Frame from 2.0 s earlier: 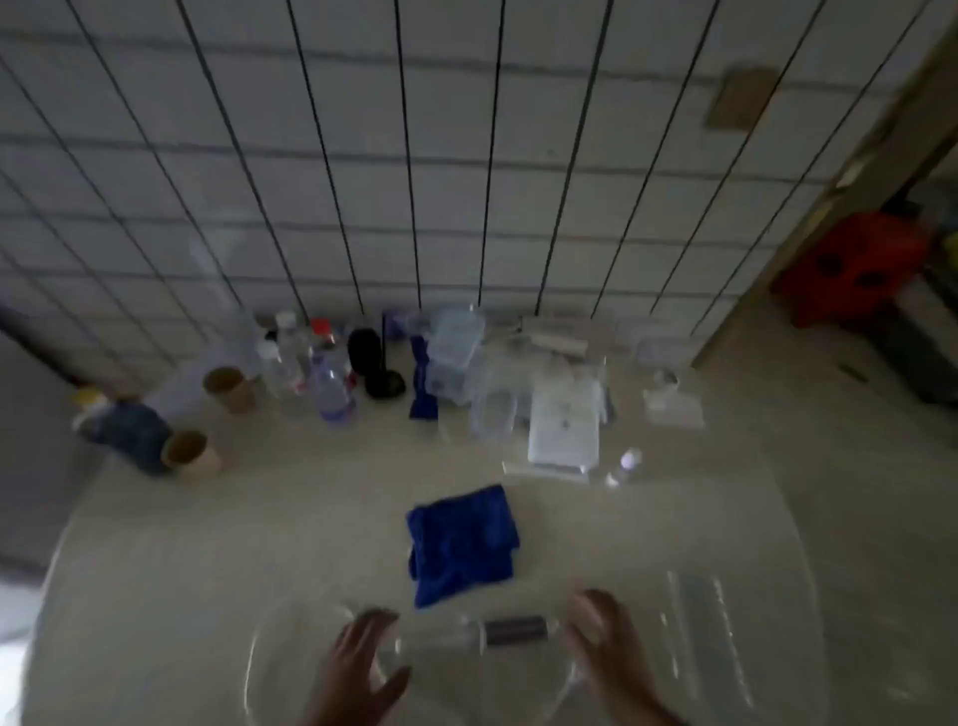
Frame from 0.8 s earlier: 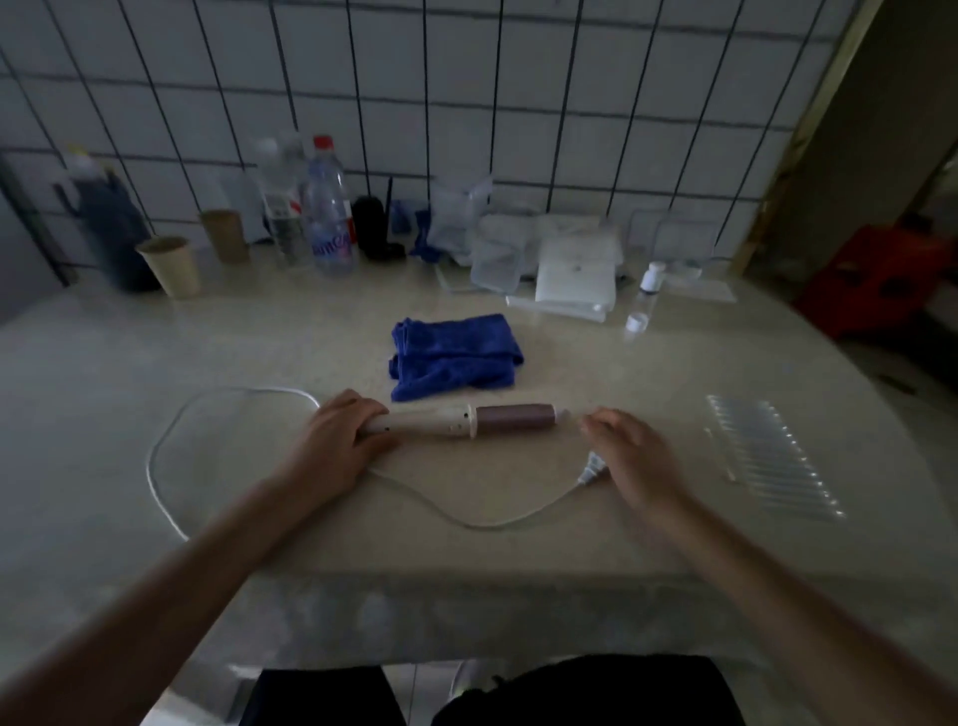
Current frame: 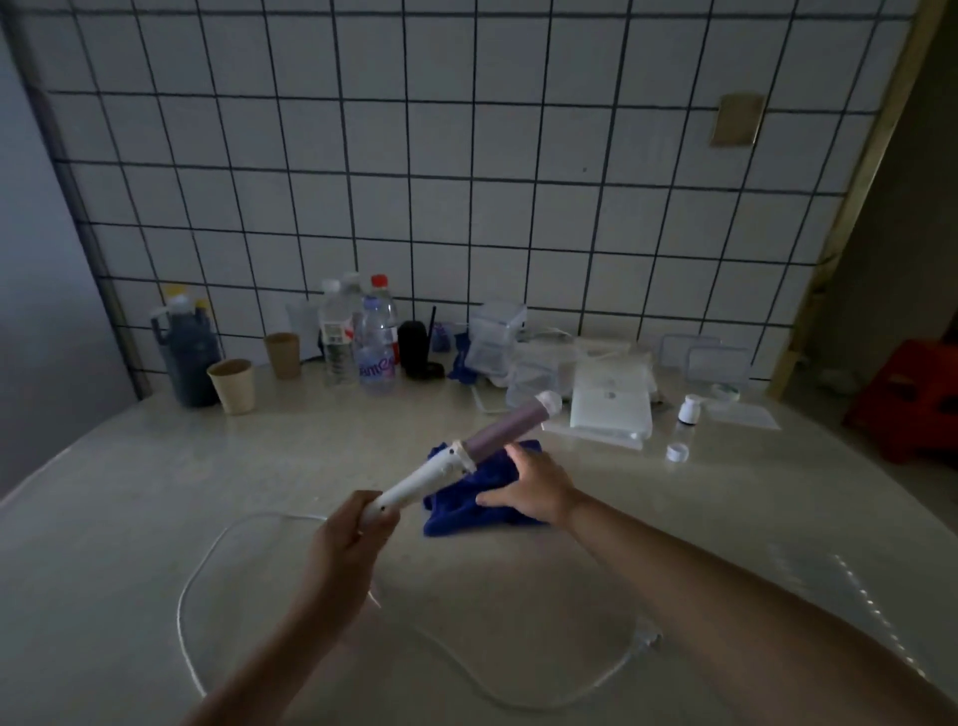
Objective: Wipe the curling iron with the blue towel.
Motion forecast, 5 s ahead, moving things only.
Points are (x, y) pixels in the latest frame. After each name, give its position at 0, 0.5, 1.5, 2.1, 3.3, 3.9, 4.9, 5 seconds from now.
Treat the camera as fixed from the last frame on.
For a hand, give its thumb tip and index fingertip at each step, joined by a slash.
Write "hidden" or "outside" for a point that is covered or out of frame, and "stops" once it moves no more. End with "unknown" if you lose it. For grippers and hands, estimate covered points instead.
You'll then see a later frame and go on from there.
white and pink curling iron: (451, 464) (469, 380) (470, 376) (494, 421) (471, 449) (466, 399) (468, 396) (477, 397)
blue towel: (476, 494) (513, 447) (473, 429) (514, 395) (495, 420) (462, 451) stops
left hand: (393, 512)/(397, 518) (437, 422)/(454, 444) (459, 448)/(478, 463) (484, 450)/(496, 467) (458, 449)/(468, 475) (443, 469)/(451, 477) (451, 466)/(456, 491) (451, 465)/(462, 477)
right hand: (477, 498)/(502, 446) (525, 443)/(524, 463) (465, 437)/(471, 420) (506, 397)/(512, 387) (490, 429)/(495, 400) (458, 465)/(458, 432) stops

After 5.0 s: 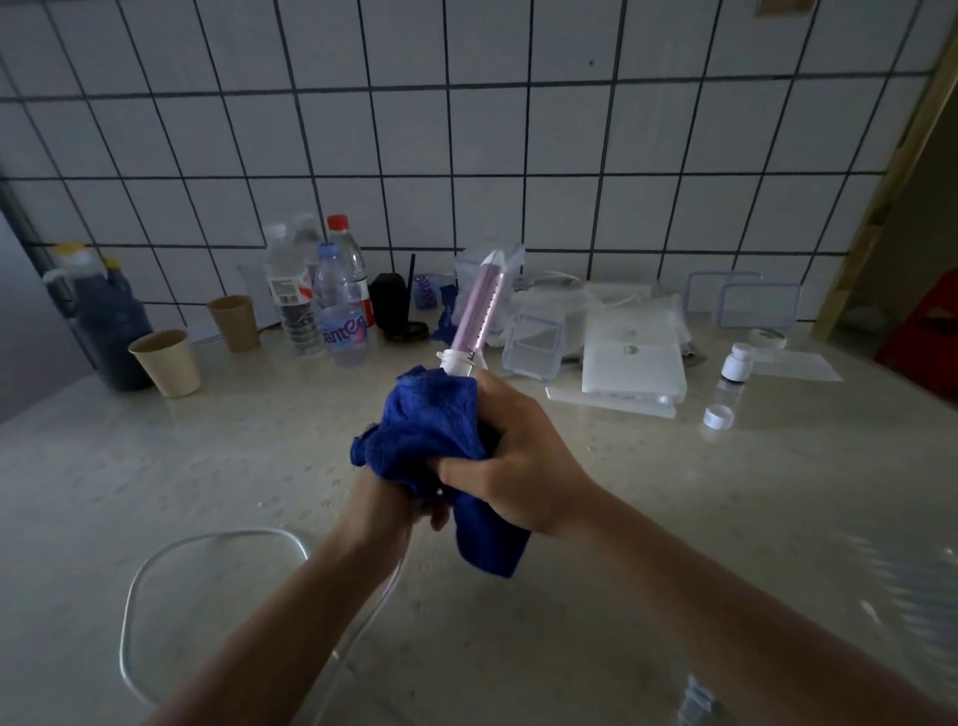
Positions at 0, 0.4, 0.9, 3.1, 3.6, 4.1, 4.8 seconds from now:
white and pink curling iron: (457, 364) (448, 379) (436, 363) hidden (414, 482) (431, 446) (466, 460)
blue towel: (434, 442) (424, 448) (443, 435) (416, 478) (450, 436) (474, 411) (518, 385)
right hand: (432, 462)/(427, 421) (424, 473)/(420, 433) (437, 437)/(428, 416) (406, 497)/(393, 486) (447, 439)/(422, 399) (472, 416)/(454, 360) (517, 379)/(512, 318)

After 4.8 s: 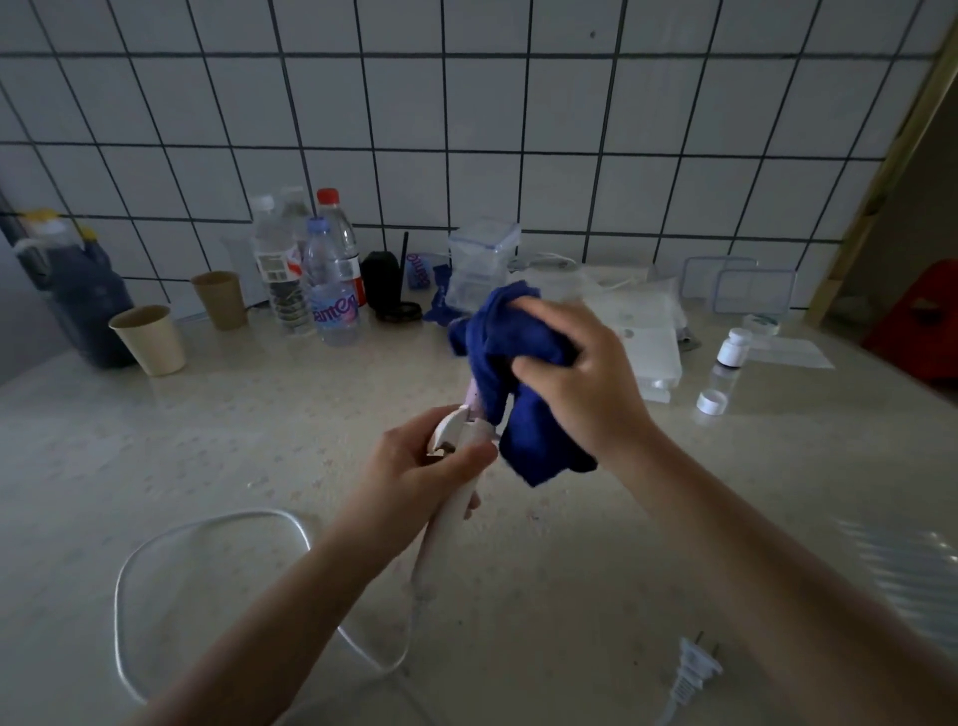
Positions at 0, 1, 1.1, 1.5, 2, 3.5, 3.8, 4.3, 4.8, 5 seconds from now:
white and pink curling iron: (463, 442) (446, 431) (447, 423) (457, 423) (445, 421) (453, 413) (456, 423) (442, 420) (456, 429) (447, 426)
blue towel: (516, 367) (512, 360) (494, 374) (532, 345) (526, 348) (580, 334) (567, 365) (516, 405) (533, 377) (518, 404)
left hand: (493, 449)/(492, 420) (430, 407)/(484, 448) (425, 395)/(478, 438) (488, 453)/(470, 429) (483, 455)/(444, 415) (439, 411)/(482, 424) (440, 419)/(483, 430) (429, 417)/(473, 441) stops
right hand: (515, 361)/(512, 297) (518, 360)/(515, 295) (493, 380)/(487, 313) (540, 339)/(541, 280) (530, 335)/(537, 272) (584, 290)/(575, 254) (555, 320)/(544, 328) (500, 369)/(483, 354) (522, 343)/(513, 323) (498, 371)/(489, 359)

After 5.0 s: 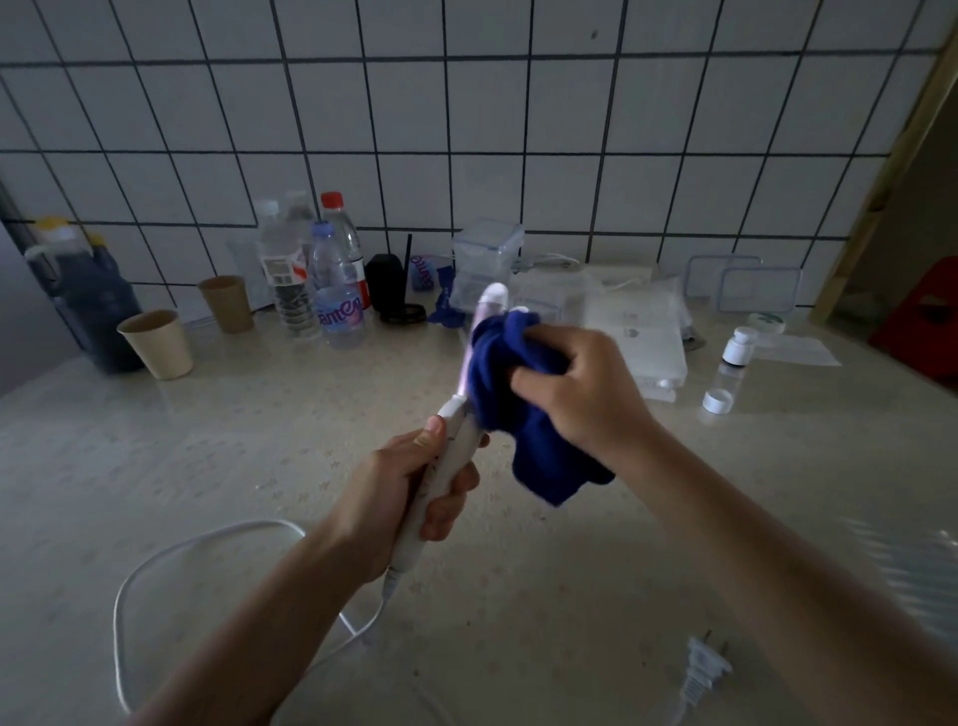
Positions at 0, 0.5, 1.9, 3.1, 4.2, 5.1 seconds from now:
white and pink curling iron: (454, 427) (465, 432) (443, 423) (435, 422) (464, 453) (464, 449)
blue towel: (524, 404) (546, 379) (509, 421) (508, 437) (557, 473) (556, 457)
left hand: (441, 421)/(483, 447) (446, 422)/(490, 447) (431, 411)/(476, 429) (432, 416)/(462, 452) (471, 485)/(456, 436) (469, 481)/(452, 432)
right hand: (504, 372)/(494, 360) (532, 339)/(524, 311) (480, 384)/(482, 363) (480, 395)/(470, 370) (531, 440)/(529, 445) (527, 422)/(532, 418)

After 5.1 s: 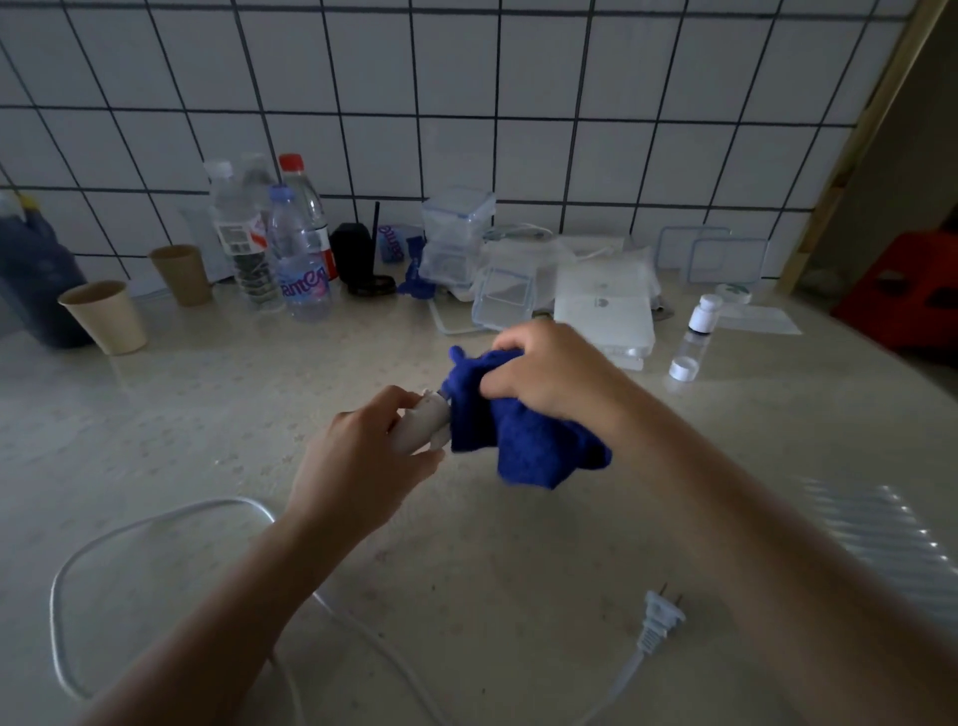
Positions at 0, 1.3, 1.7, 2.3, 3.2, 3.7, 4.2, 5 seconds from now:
white and pink curling iron: (430, 418) (376, 378) (370, 376) (361, 373) (443, 406) (433, 412) (410, 398) (409, 399)
blue towel: (521, 424) (525, 355) (528, 353) (525, 356) (539, 310) (505, 393) (477, 411) (477, 414)
left hand: (435, 450)/(417, 401) (354, 360)/(418, 392) unknown
right hand: (492, 389)/(498, 385) (509, 313)/(510, 313) (512, 311)/(513, 315) (507, 313)/(507, 317) (544, 259)/(531, 227) (472, 340)/(459, 330) (447, 364)/(432, 350) (448, 365)/(428, 330)

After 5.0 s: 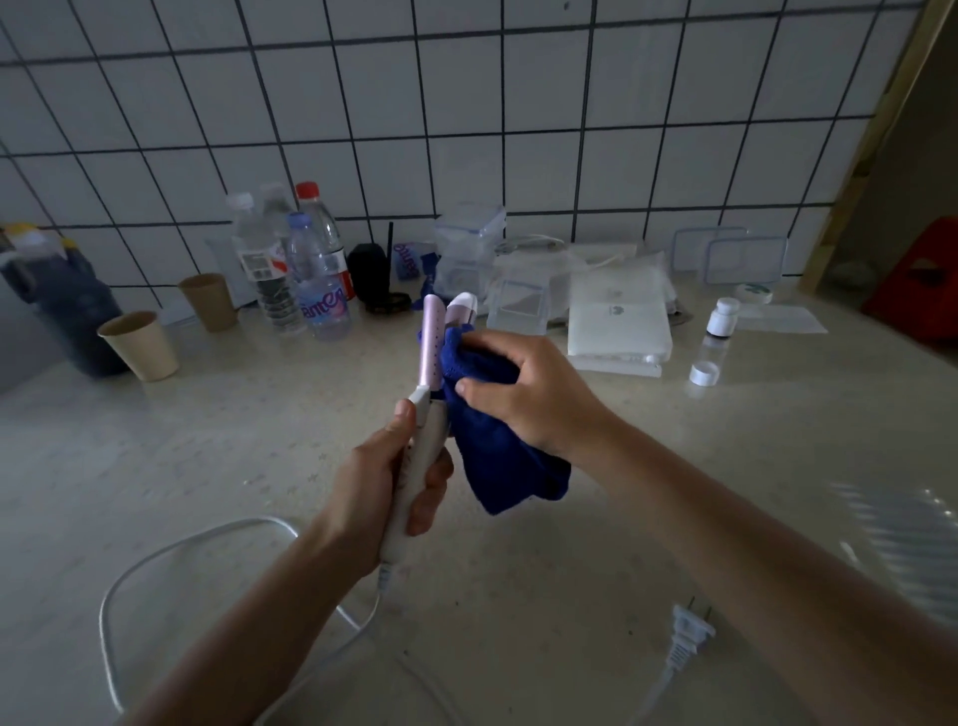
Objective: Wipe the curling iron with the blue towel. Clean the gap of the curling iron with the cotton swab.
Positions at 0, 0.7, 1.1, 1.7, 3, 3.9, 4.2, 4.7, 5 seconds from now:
white and pink curling iron: (427, 416) (423, 417) (448, 423) (441, 426) (451, 435) (432, 442) (443, 446) (400, 439) (401, 448)
blue towel: (494, 428) (496, 435) (516, 389) (581, 369) (563, 426) (507, 472) (559, 460) (625, 453) (608, 451)
left hand: (409, 400)/(456, 451) (410, 398)/(441, 443) (434, 408)/(463, 448) (462, 450)/(455, 438) (464, 469)/(452, 427) (455, 465)/(444, 452) (464, 477)/(459, 442) (415, 470)/(400, 432) (426, 476)/(391, 449)
right hand: (463, 381)/(442, 347) (459, 385)/(445, 363) (501, 338)/(496, 316) (553, 332)/(543, 322) (527, 392)/(536, 392) (476, 423)/(473, 424) (539, 414)/(545, 415) (625, 411)/(645, 393) (608, 417)/(611, 425)

